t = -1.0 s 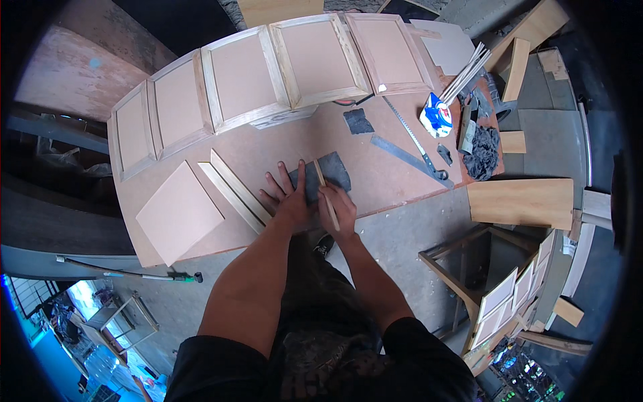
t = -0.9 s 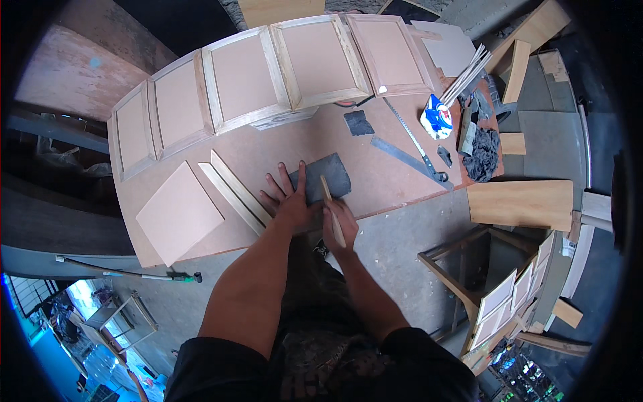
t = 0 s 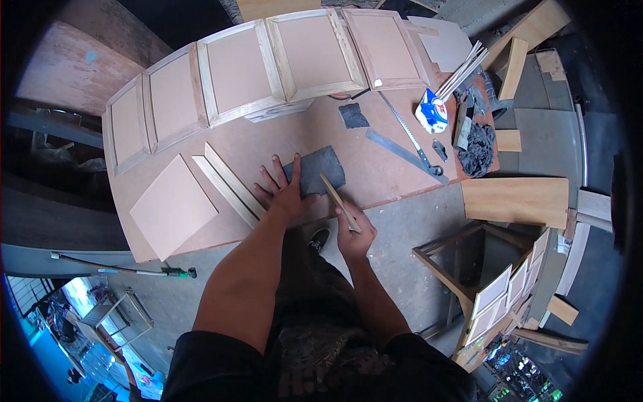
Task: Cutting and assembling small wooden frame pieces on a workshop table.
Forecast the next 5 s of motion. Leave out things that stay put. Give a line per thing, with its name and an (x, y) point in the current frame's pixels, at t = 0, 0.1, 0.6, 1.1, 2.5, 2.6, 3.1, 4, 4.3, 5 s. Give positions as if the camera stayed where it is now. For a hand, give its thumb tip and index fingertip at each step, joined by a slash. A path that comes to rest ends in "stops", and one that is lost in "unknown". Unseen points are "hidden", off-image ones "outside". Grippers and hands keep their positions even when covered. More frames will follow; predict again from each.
short mitered wooden strip: (340, 202) (340, 204) (341, 205) (342, 204) (325, 166) (330, 168) (340, 183) (332, 190) (328, 177) (332, 205)
right hand: (341, 210)/(348, 203) (341, 212)/(348, 206) (345, 217)/(350, 207) (347, 218)/(350, 198) (347, 173)/(357, 164) (354, 173)/(360, 168) (350, 194)/(354, 183) (326, 207)/(333, 186) (323, 198)/(330, 176) (327, 214)/(333, 195)

